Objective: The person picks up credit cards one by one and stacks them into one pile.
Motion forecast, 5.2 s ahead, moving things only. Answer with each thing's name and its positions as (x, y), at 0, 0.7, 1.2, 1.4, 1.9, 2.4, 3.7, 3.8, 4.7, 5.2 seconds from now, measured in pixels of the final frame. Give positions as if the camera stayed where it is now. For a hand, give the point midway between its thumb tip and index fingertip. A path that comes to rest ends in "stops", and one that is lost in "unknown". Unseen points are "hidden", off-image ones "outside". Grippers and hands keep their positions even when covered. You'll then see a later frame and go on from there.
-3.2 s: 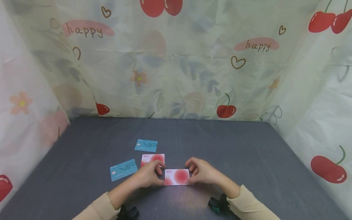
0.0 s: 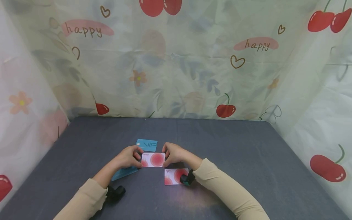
pink and white card: (153, 159) (153, 157) (155, 155) (155, 154) (158, 153) (160, 153) (166, 155) (166, 155) (169, 156) (170, 157)
left hand: (144, 158) (145, 156) (146, 153) (147, 153) (149, 152) (152, 152) (156, 153) (156, 153) (159, 154) (160, 155)
right hand: (164, 158) (164, 155) (165, 153) (166, 153) (168, 152) (170, 152) (176, 153) (176, 153) (179, 154) (180, 154)

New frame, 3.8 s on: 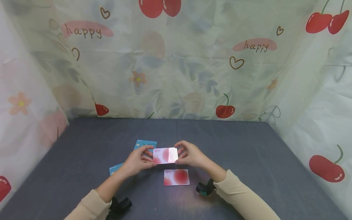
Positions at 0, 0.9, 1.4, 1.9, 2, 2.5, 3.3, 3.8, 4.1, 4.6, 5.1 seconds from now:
pink and white card: (166, 156) (168, 157) (170, 158) (171, 158) (171, 159) (172, 161) (174, 163) (174, 164) (174, 166) stops
left hand: (156, 154) (158, 155) (159, 156) (161, 157) (161, 157) (162, 159) (163, 161) (164, 163) (164, 163) stops
right hand: (175, 154) (178, 154) (179, 155) (181, 156) (181, 156) (182, 158) (183, 160) (183, 162) (184, 163) stops

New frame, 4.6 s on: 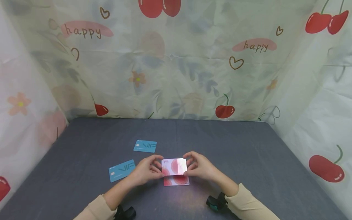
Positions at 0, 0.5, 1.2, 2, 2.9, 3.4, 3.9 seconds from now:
pink and white card: (174, 167) (175, 168) (175, 171) (176, 173) (176, 175) stops
left hand: (164, 165) (165, 166) (166, 169) (166, 171) (167, 173) stops
right hand: (184, 164) (184, 165) (185, 167) (185, 169) (185, 172) stops

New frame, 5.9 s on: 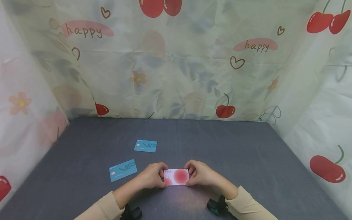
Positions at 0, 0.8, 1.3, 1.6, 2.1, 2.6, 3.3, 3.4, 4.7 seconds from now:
left hand: (169, 176) (169, 176) (168, 175) (166, 173) (159, 168) (149, 167) (127, 166) (124, 166) (115, 170)
right hand: (185, 174) (185, 174) (186, 172) (183, 169) (173, 168) (162, 169) (147, 169) (146, 169) (134, 163)

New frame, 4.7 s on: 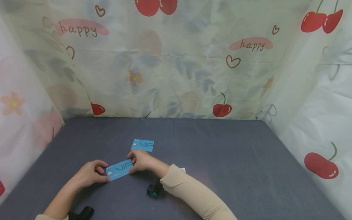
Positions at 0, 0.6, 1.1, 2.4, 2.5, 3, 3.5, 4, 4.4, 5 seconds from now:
blue VIP card: (120, 170) (120, 170) (120, 170) (125, 164) (126, 164) (130, 164) (136, 163) (142, 164) (146, 165) (153, 166)
left hand: (111, 170) (112, 170) (112, 170) (120, 162) (120, 162) (125, 161) (130, 162) (135, 163) (140, 164) (146, 164)
right hand: (131, 163) (130, 164) (131, 164) (137, 161) (138, 161) (142, 160) (147, 160) (153, 160) (157, 161) (163, 162)

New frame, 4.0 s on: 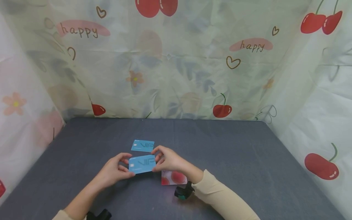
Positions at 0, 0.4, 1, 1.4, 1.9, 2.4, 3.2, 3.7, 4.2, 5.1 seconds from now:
blue VIP card: (142, 164) (147, 165) (154, 166) (159, 166) (165, 167) (169, 168) (173, 171) (174, 172) (174, 174) (174, 176)
left hand: (135, 163) (140, 164) (146, 165) (151, 165) (156, 166) (159, 166) (164, 169) (165, 171) (166, 173) (165, 175)
right hand: (153, 161) (157, 161) (164, 163) (169, 163) (174, 164) (178, 165) (181, 168) (183, 169) (182, 171) (182, 172)

